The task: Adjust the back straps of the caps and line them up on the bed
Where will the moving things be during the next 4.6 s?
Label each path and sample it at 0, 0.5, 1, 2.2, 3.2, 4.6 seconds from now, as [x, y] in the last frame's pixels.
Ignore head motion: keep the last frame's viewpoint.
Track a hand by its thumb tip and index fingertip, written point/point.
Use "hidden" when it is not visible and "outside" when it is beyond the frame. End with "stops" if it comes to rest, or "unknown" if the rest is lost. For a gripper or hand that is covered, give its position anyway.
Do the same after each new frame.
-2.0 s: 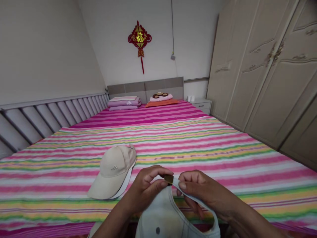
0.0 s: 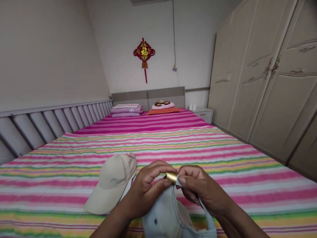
light blue baseball cap: [169, 216] [172, 217] [175, 218] [177, 221] [180, 223] [191, 228]
left hand: [170, 181]/[177, 171] [168, 177]/[173, 169] [171, 178]/[176, 170] [176, 187]/[177, 176] [172, 179]/[178, 173] [184, 187]/[182, 176]
right hand: [178, 174]/[182, 185] [182, 178]/[183, 176] [182, 178]/[188, 175] [179, 182]/[186, 189] [183, 179]/[192, 189] [186, 175]/[192, 183]

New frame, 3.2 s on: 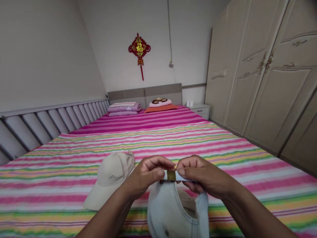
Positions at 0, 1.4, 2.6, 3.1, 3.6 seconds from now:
light blue baseball cap: [173, 213] [184, 216] [186, 203] [176, 199] [186, 196]
left hand: [166, 172]/[172, 167] [178, 180]/[177, 170] [158, 161]/[161, 164] [157, 166]/[162, 170] [152, 171]/[162, 171]
right hand: [177, 172]/[185, 181] [180, 168]/[186, 176] [198, 157]/[198, 165] [192, 158]/[186, 164] [199, 169]/[187, 169]

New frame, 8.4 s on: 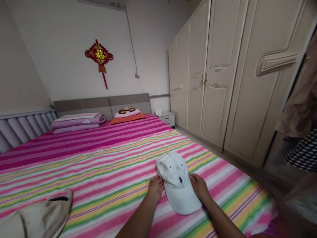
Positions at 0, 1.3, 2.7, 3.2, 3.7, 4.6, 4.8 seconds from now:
beige baseball cap: [37, 219] [37, 219] [37, 219] outside [92, 211] outside outside
left hand: [165, 178]/[164, 173] [162, 161]/[162, 163] unknown
right hand: [190, 175]/[188, 178] [176, 219]/[181, 199] unknown

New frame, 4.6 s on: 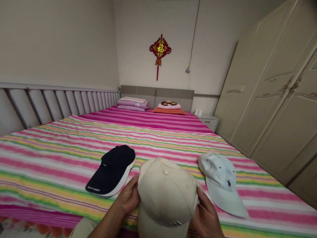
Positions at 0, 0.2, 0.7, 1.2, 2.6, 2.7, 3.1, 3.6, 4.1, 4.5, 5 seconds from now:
beige baseball cap: [166, 197] [169, 202] [169, 210] [173, 213] [172, 218] [173, 219] [174, 220] [168, 219] [166, 220] [168, 222] [167, 225]
left hand: [141, 174]/[147, 173] [142, 178]/[148, 173] [144, 170]/[154, 177] [150, 184]/[156, 179] [180, 189]/[180, 189] [180, 188]/[181, 185] [183, 187]/[182, 181] [174, 173]/[175, 174] [175, 176]/[174, 174] [176, 184]/[178, 181] [176, 188]/[178, 184]
right hand: [198, 188]/[192, 184] [200, 196]/[197, 193] [196, 201]/[187, 197] [201, 211]/[189, 197] [184, 182]/[188, 188] [185, 181]/[188, 188] [187, 177]/[194, 195] [196, 180]/[196, 197] [190, 184]/[191, 202] [186, 188]/[189, 202] [189, 187]/[188, 201]

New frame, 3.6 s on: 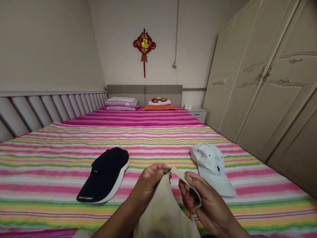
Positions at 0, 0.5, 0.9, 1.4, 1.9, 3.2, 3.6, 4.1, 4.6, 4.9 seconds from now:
beige baseball cap: [164, 213] [162, 214] [164, 215] [163, 217] [162, 218] [173, 232] [175, 236] [171, 232] [172, 236] [172, 236]
left hand: [164, 169]/[167, 169] [165, 172]/[165, 170] [166, 179]/[169, 176] [167, 183]/[169, 179] [168, 183]/[169, 178] [170, 196]/[173, 187] [163, 201]/[165, 203] [156, 192]/[159, 195] [164, 201]/[167, 204] [165, 197]/[166, 204]
right hand: [185, 172]/[187, 188] [180, 177]/[183, 194] [176, 182]/[181, 194] [179, 180]/[180, 193] [179, 181]/[179, 194] [178, 190]/[183, 198] [179, 187]/[176, 202] [182, 185]/[188, 205] [174, 192]/[182, 204] [174, 192]/[182, 203]

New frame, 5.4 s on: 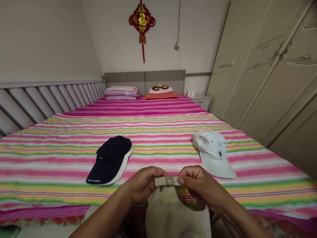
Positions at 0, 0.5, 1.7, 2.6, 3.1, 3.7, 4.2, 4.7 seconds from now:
beige baseball cap: [175, 214] [178, 215] [175, 210] [174, 198] [176, 188] [168, 179] [178, 163] [182, 148]
left hand: [162, 173]/[167, 178] [174, 184]/[172, 184] [161, 164]/[157, 170] [155, 160]/[159, 159] [151, 164]/[159, 167] [147, 154]/[155, 154] [159, 143]/[165, 141] [171, 142]/[171, 142]
right hand: [177, 178]/[182, 186] [178, 178]/[182, 185] [197, 181]/[193, 186] [204, 187]/[190, 178] [194, 152]/[178, 159] [194, 160]/[183, 163] [193, 172]/[190, 174] [191, 155]/[192, 155]

